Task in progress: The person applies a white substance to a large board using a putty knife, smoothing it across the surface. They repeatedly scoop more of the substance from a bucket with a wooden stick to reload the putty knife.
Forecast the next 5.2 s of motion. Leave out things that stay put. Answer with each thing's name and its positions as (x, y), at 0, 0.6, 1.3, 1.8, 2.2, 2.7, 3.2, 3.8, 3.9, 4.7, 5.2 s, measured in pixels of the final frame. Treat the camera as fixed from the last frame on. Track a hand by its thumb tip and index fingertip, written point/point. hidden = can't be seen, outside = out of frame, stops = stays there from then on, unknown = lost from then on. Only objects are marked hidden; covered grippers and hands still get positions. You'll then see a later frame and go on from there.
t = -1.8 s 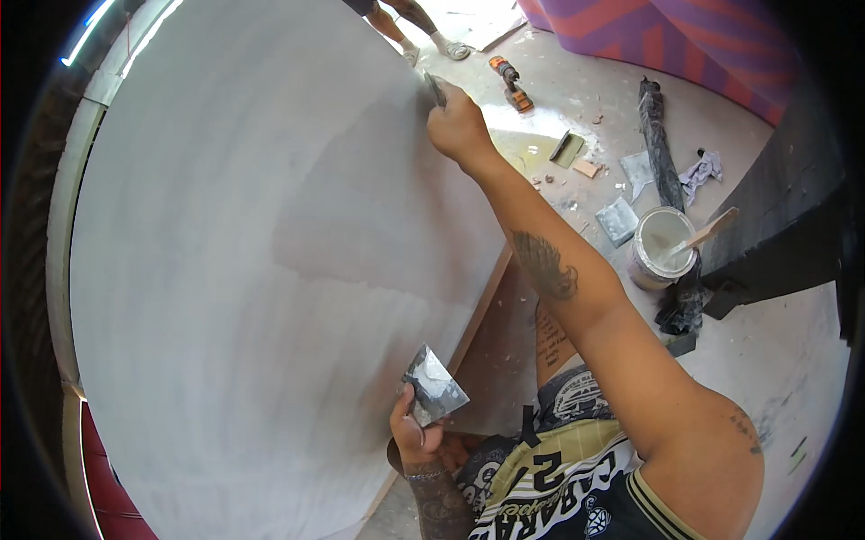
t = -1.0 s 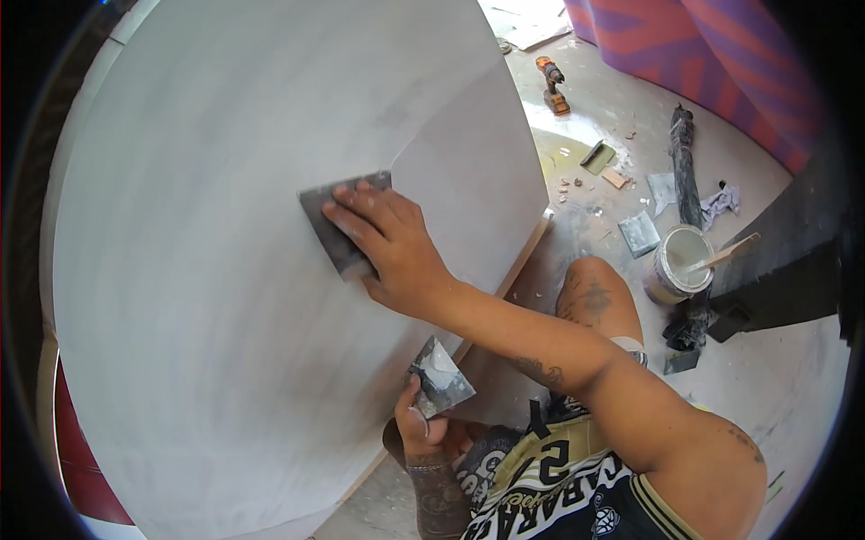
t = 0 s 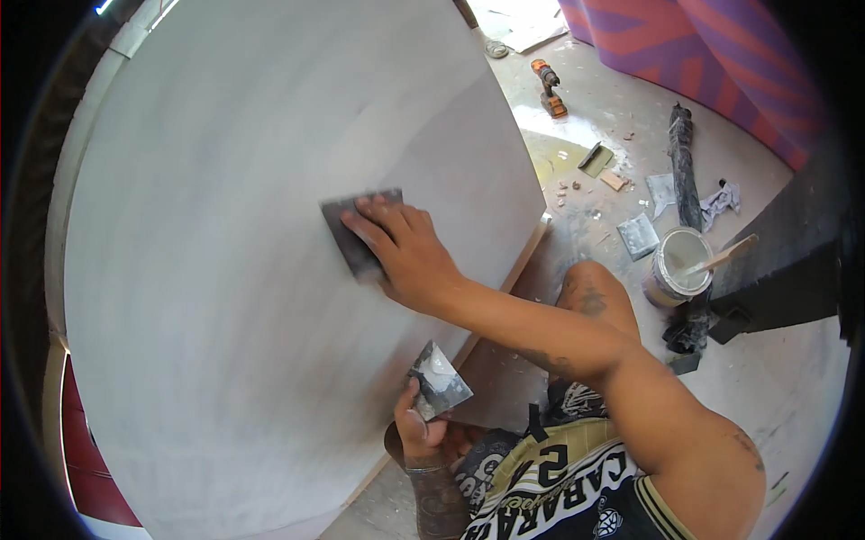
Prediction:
dark metal putty scraper: (362, 232) (320, 204) (357, 221) (426, 127) (357, 282) (483, 341) (499, 316) (468, 104) (473, 125) (497, 90) (516, 102)
metal putty scraper coated with white putty: (437, 381) (439, 381) (441, 380) (434, 386) (428, 388) (415, 374) (448, 350) (438, 377) (440, 376) (450, 371) (457, 365)
left hand: (412, 382)/(422, 370) (412, 381)/(421, 369) (415, 382)/(426, 370) (408, 387)/(419, 373) (406, 390)/(411, 375) (390, 376)/(398, 357) (436, 378)/(449, 356) (431, 392)/(425, 376) (434, 392)/(428, 375) (444, 387)/(435, 371) (451, 382)/(442, 365)
right hand: (386, 259)/(356, 220) (342, 242)/(316, 188) (383, 243)/(356, 191) (429, 156)/(425, 108) (379, 308)/(344, 273) (504, 352)/(474, 341) (525, 295)/(505, 298) (479, 132)/(480, 92) (488, 148)/(480, 110) (505, 111)/(503, 78) (520, 120)/(513, 94)

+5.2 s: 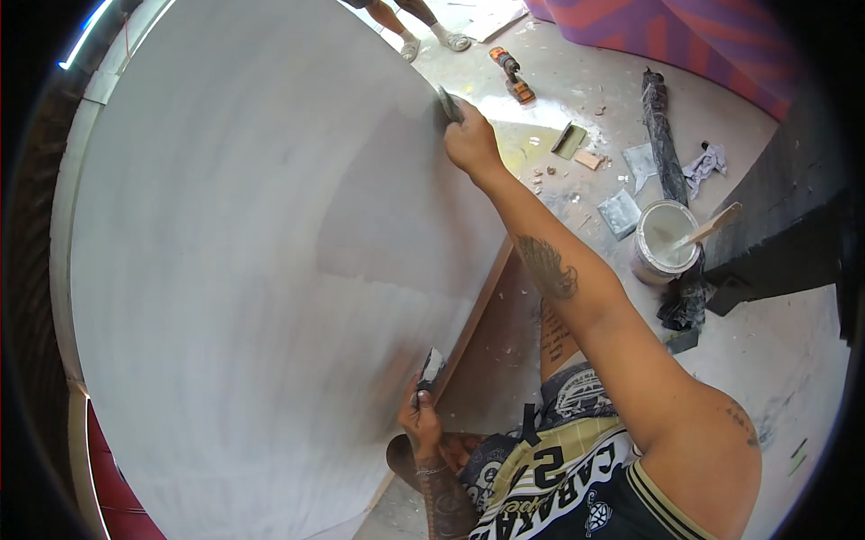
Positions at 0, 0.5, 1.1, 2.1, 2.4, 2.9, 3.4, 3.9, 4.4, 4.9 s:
dark metal putty scraper: (450, 107) (361, 186) (377, 272) (332, 273) (360, 332) (476, 222) (464, 96) (444, 102) (377, 225) (373, 355)
metal putty scraper coated with white putty: (430, 373) (417, 378) (411, 383) (387, 397) (387, 390) (388, 377) (409, 383) (411, 383) (401, 387) (387, 400)
left hand: (423, 389)/(418, 373) (410, 395)/(408, 381) (400, 397)/(411, 395) (362, 412)/(368, 391) (367, 399)/(373, 385) (365, 376)/(369, 361) (386, 388)/(391, 373) (391, 384)/(395, 373) (381, 391)/(385, 377) (371, 407)/(374, 396)
right hand: (456, 125)/(448, 98) (374, 213)/(359, 171) (402, 294)/(375, 267) (364, 299)/(322, 261) (394, 349)/(346, 329) (489, 235)/(469, 215) (468, 92)/(457, 86) (437, 113)/(437, 93) (398, 247)/(372, 217) (410, 372)/(364, 355)

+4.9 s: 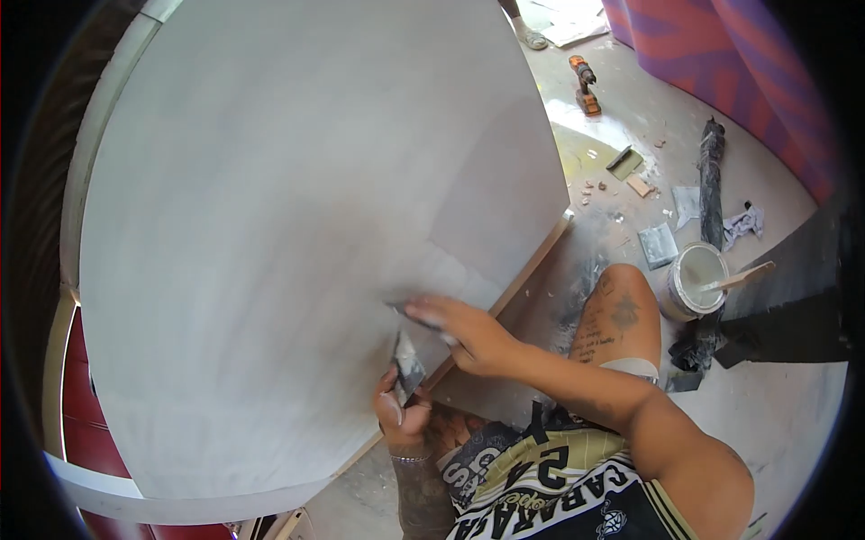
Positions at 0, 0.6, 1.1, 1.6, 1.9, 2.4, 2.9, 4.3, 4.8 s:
dark metal putty scraper: (419, 315) (513, 324) (525, 109) (546, 102) (507, 156) (541, 112) (553, 139) (526, 111) (431, 240)
metal putty scraper coated with white putty: (407, 367) (468, 324) (455, 354) (460, 351) (471, 351) (468, 357) (469, 355) (465, 360) (412, 373)
left hand: (388, 371)/(395, 360) (462, 359)/(477, 339) (449, 370)/(449, 351) (457, 364)/(452, 350) (464, 363)/(460, 348) (463, 370)/(456, 356) (461, 369)/(456, 354) (457, 374)/(451, 358) (381, 387)/(392, 364)
right hand: (450, 341)/(411, 312) (534, 297)/(513, 297) (531, 131)/(532, 101) (544, 120)/(541, 95) (529, 179)/(509, 145) (547, 139)/(550, 104) (552, 157)/(554, 121) (527, 132)/(527, 99) (446, 276)/(427, 231)

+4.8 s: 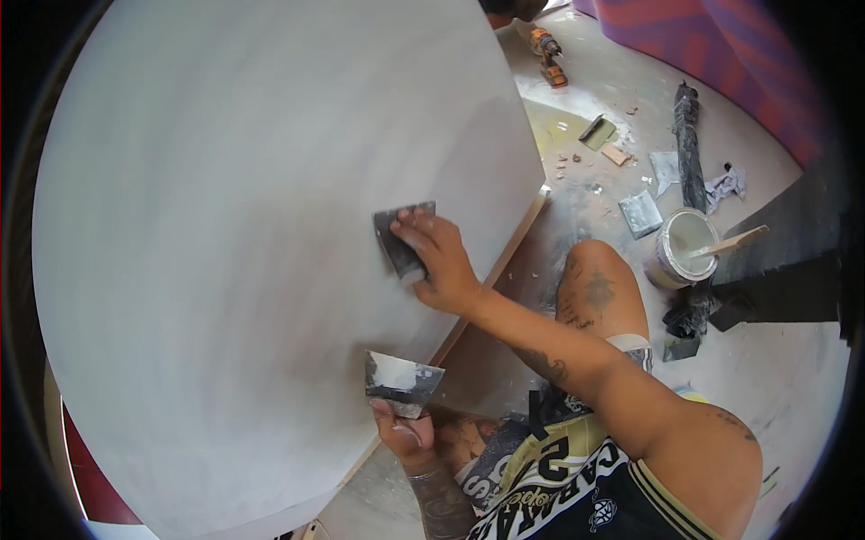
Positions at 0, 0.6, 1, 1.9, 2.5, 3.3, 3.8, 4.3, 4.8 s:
dark metal putty scraper: (404, 238) (487, 286) (524, 116) (424, 273) (407, 279) (531, 251) (496, 145) (524, 101) (521, 110)
metal putty scraper coated with white putty: (401, 382) (393, 342) (438, 346) (400, 357) (408, 349) (468, 308) (473, 339) (485, 329) (491, 330)
left hand: (372, 402)/(379, 375) (365, 339)/(382, 316) (407, 342)/(419, 326) (373, 362)/(380, 343) (385, 353)/(389, 333) (456, 330)/(470, 310) (451, 359)/(473, 336) (463, 348)/(486, 325) (469, 345)/(493, 325)
right hand: (424, 275)/(398, 228) (524, 292)/(480, 277) (517, 127)/(509, 103) (454, 277)/(422, 273) (439, 292)/(404, 270) (554, 238)/(534, 235) (497, 169)/(507, 136) (521, 117)/(524, 94) (518, 134)/(529, 103)

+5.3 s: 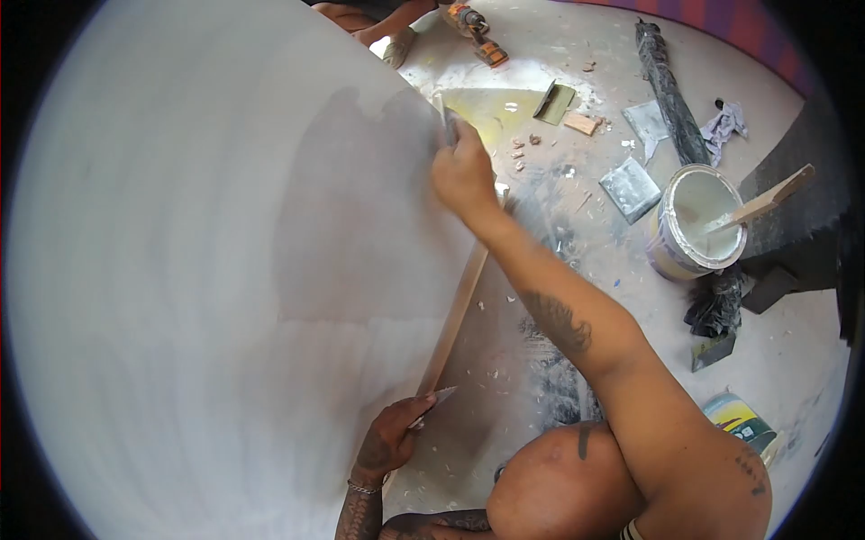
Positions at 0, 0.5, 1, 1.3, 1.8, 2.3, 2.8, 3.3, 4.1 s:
dark metal putty scraper: (446, 124) (368, 130) (323, 135) (277, 298) (417, 131) (249, 287) (337, 436) (479, 140) (398, 373)
metal putty scraper coated with white putty: (434, 404) (430, 406) (415, 416) (408, 425) (399, 428) (361, 430) (341, 439) (347, 438) (347, 432)
left hand: (410, 425)/(432, 398) (409, 428)/(426, 400) (398, 439)/(411, 411) (396, 443)/(413, 414) (387, 443)/(394, 419) (324, 449)/(342, 420) (312, 439)/(324, 420) (314, 445)/(322, 418) (314, 431)/(327, 405)
right hand: (442, 144)/(443, 109) (386, 150)/(367, 108) (334, 169)/(320, 117) (298, 328)/(258, 286) (408, 159)/(406, 128) (284, 310)/(231, 269) (368, 445)/(299, 429) (479, 144)/(480, 136) (436, 389)/(388, 378)

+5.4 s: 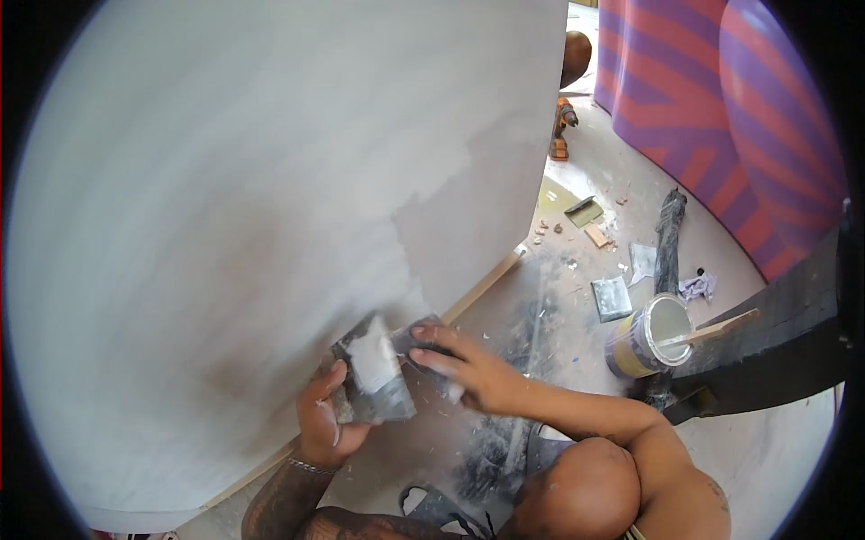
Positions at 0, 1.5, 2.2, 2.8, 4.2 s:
dark metal putty scraper: (426, 351) (445, 384) (472, 349) (473, 374) (497, 348)
metal putty scraper coated with white putty: (373, 371) (409, 362) (415, 375) (440, 354) (484, 325)
left hand: (330, 365)/(354, 348) (389, 355)/(402, 353) (394, 360)/(404, 359) (425, 345)/(432, 346) (479, 314)/(474, 326)
right hand: (457, 376)/(410, 355) (473, 402)/(438, 385) (497, 368)/(469, 349) (490, 393)/(472, 368) (505, 366)/(498, 341)

